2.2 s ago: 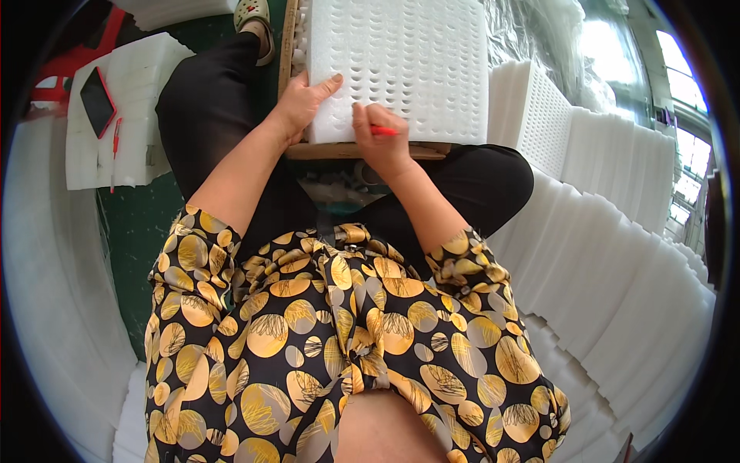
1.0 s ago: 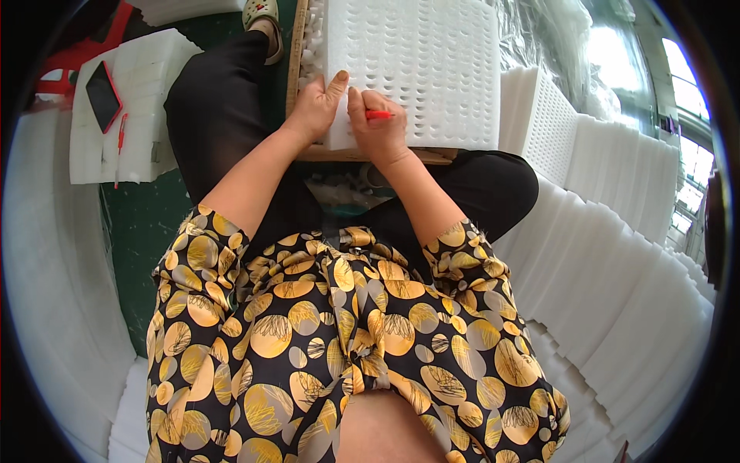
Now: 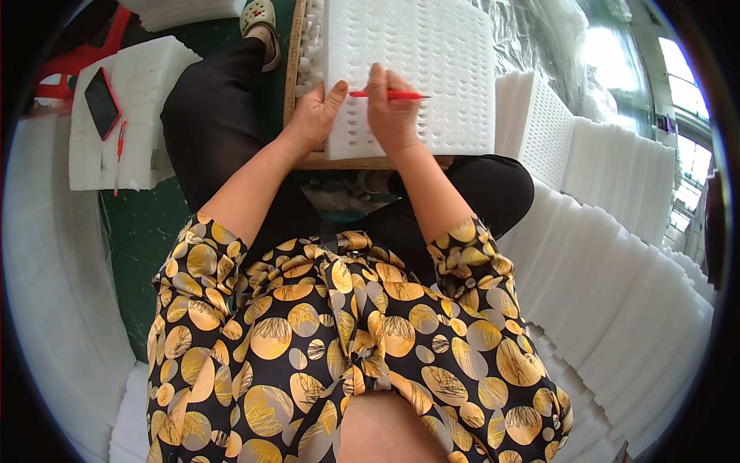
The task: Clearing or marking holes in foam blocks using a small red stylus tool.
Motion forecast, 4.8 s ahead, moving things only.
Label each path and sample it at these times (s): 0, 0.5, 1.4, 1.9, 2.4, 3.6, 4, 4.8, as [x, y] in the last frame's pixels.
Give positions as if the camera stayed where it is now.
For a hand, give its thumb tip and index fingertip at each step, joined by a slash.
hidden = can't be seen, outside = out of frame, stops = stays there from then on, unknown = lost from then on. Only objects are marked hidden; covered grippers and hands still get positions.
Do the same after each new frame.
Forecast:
white perforated foam block: [410, 69] [415, 67] [407, 19] [383, 37] [423, 63] [386, 90] [389, 99] [395, 98]
red stylus tool: [390, 95] [383, 79] [485, 111] [481, 108] [452, 87] [448, 128] [423, 130] [416, 127]
left hand: [345, 86]/[346, 97] [351, 83]/[352, 88] [309, 48]/[321, 36] [302, 54]/[316, 48] [334, 63]/[364, 70] [309, 103]/[311, 101] [320, 115]/[318, 106] [327, 118]/[324, 106]
right hand: [370, 76]/[370, 101] [374, 58]/[371, 84] [498, 88]/[472, 96] [485, 85]/[461, 97] [465, 65]/[429, 80] [450, 98]/[428, 121] [418, 105]/[411, 128] [408, 103]/[410, 128]

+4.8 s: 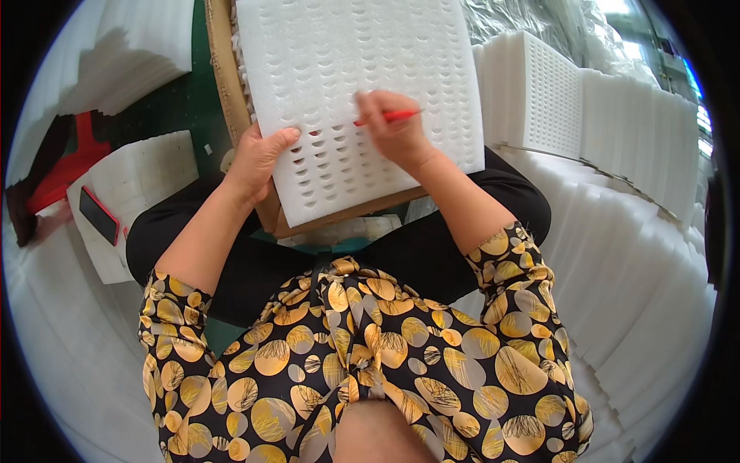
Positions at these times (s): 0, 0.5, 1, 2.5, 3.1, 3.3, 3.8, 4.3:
white perforated foam block: [362, 93] [361, 97] [367, 93] [379, 92] [378, 91] [379, 90] [378, 92] [370, 93]
red stylus tool: [387, 117] [430, 93] [417, 96] [366, 121] [393, 99] [368, 103] [385, 110] [439, 75]
left hand: [296, 135]/[295, 123] [296, 137]/[295, 124] [304, 137]/[303, 124] [317, 136]/[314, 116] [320, 140]/[317, 115] [325, 142]/[322, 111] [330, 150]/[326, 109] [305, 134]/[307, 119]
right hand: [370, 94]/[382, 120] [406, 70]/[400, 98] [386, 74]/[391, 101] [338, 94]/[359, 122] [349, 80]/[366, 111] [344, 80]/[362, 109] [332, 93]/[351, 120] [432, 49]/[421, 73]

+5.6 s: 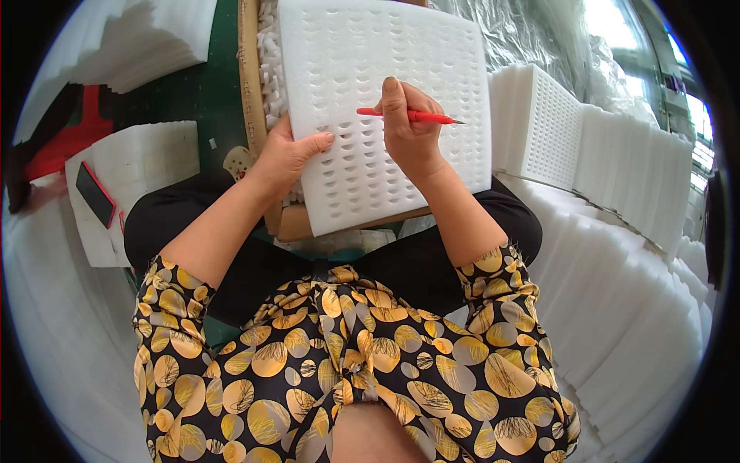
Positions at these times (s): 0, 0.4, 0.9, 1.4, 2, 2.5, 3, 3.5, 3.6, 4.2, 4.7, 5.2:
red stylus tool: [408, 116] [390, 120] [451, 97] [436, 104] [391, 109] [388, 120] [456, 96] [438, 98] [428, 97] [423, 98] [386, 113] [362, 107]
left hand: [328, 142]/[324, 121] [337, 139]/[331, 113] [313, 136]/[316, 124] [319, 136]/[318, 125] [327, 141]/[325, 124] [333, 140]/[326, 115] [316, 130]/[317, 120] [318, 130]/[317, 117] [322, 130]/[322, 119] [323, 131]/[323, 116] [334, 133]/[333, 116] [325, 133]/[328, 119]
right hand: [373, 89]/[386, 118] [352, 97]/[368, 123] [447, 73]/[434, 94] [408, 77]/[410, 108] [365, 88]/[380, 115] [351, 93]/[366, 119] [457, 70]/[438, 90] [408, 69]/[409, 100] [401, 72]/[405, 103] [382, 74]/[396, 104] [359, 82]/[373, 111] [328, 89]/[347, 111]

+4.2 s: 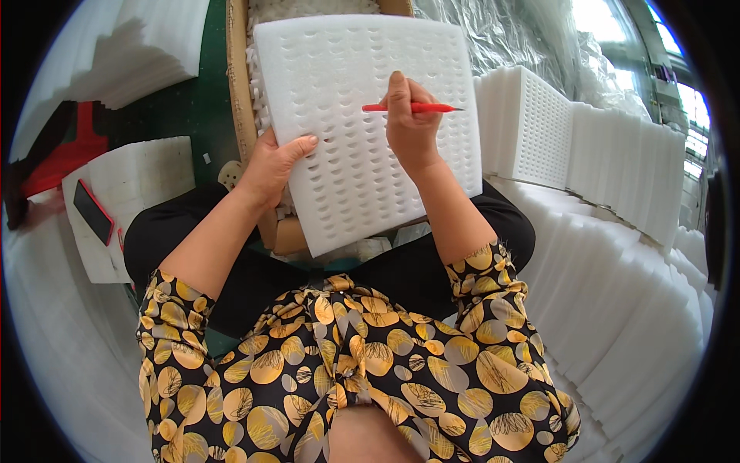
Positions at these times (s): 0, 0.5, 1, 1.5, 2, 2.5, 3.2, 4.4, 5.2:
white perforated foam block: [372, 124] [384, 122] [380, 124] [364, 129] [370, 126] [374, 126] [381, 122] [398, 46] [369, 114]
red stylus tool: [412, 108] [375, 124] [352, 119] [425, 101] [398, 100] [364, 102] [332, 100] [527, 118] [411, 113]
left hand: [315, 143]/[314, 127] [325, 145]/[324, 127] [317, 144]/[319, 130] [293, 139]/[297, 130] [304, 138]/[304, 125] [312, 136]/[310, 119] [318, 125]/[317, 107] [248, 77]/[270, 71] [310, 134]/[313, 127]
right hand: [371, 85]/[386, 114] [348, 94]/[363, 123] [319, 102]/[338, 123] [414, 76]/[401, 104] [374, 78]/[381, 105] [352, 82]/[362, 108] [310, 81]/[323, 106] [520, 95]/[507, 79] [394, 85]/[384, 114]

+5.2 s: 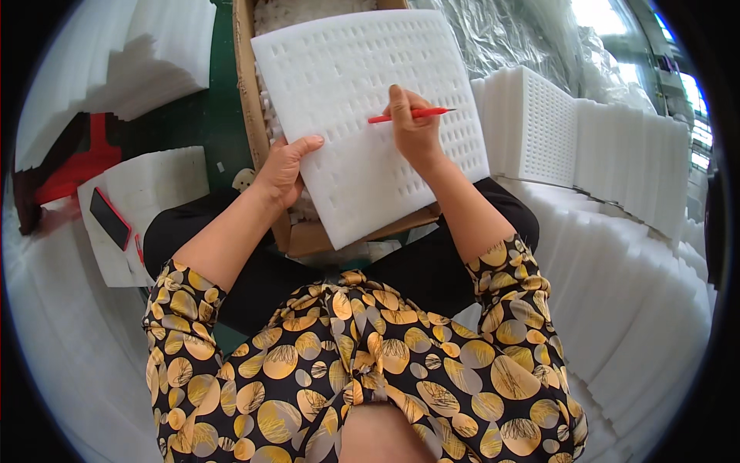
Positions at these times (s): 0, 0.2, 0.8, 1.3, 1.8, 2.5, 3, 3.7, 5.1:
red stylus tool: [410, 115] [396, 112] [393, 123] [374, 125] [385, 125] [368, 133] [416, 122] [408, 130] [369, 148]
left hand: [316, 140]/[319, 133] [313, 143]/[313, 135] [318, 140]/[317, 129] [320, 138]/[321, 125] [322, 132]/[323, 123] [314, 113]/[328, 122] [305, 114]/[315, 121] [314, 132]/[315, 123] [327, 126]/[330, 121]
right hand: [392, 89]/[386, 118] [375, 92]/[378, 120] [371, 96]/[381, 122] [356, 103]/[370, 129] [347, 106]/[362, 130] [342, 111]/[350, 135] [404, 95]/[394, 124] [389, 109]/[386, 132] [347, 125]/[357, 146]

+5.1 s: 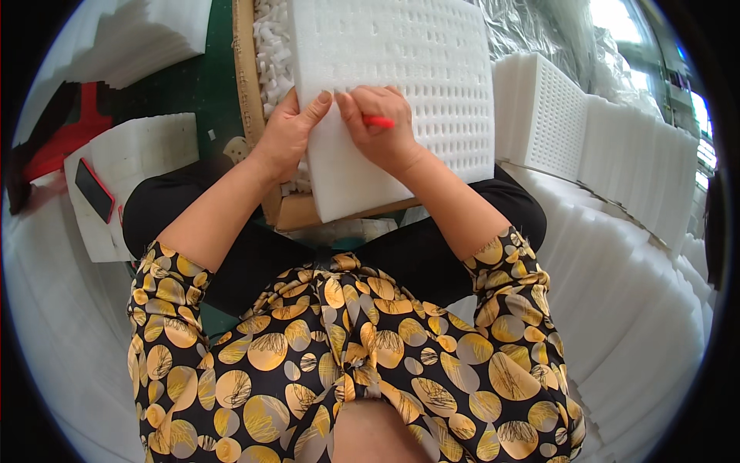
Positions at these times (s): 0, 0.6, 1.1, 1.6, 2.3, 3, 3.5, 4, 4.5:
white perforated foam block: [395, 95] [402, 95] [384, 83] [386, 91] [394, 91] [400, 91] [399, 92] [402, 90] [419, 41]
red stylus tool: [377, 122] [379, 127] [447, 105] [405, 130] [397, 131] [387, 139] [377, 145] [372, 140] [442, 185]
left hand: [332, 95]/[336, 89] [330, 90]/[339, 94] [304, 84]/[311, 89] [322, 105]/[323, 97] [327, 104]/[329, 97] [332, 100]/[335, 98] [340, 100]/[343, 97] [327, 89]/[335, 90] [256, 29]/[301, 13]
right hand: [355, 94]/[363, 118] [351, 97]/[355, 122] [427, 83]/[416, 112] [381, 106]/[394, 127] [377, 104]/[388, 129] [361, 111]/[371, 134] [348, 117]/[362, 137] [340, 116]/[350, 135] [442, 152]/[424, 161]

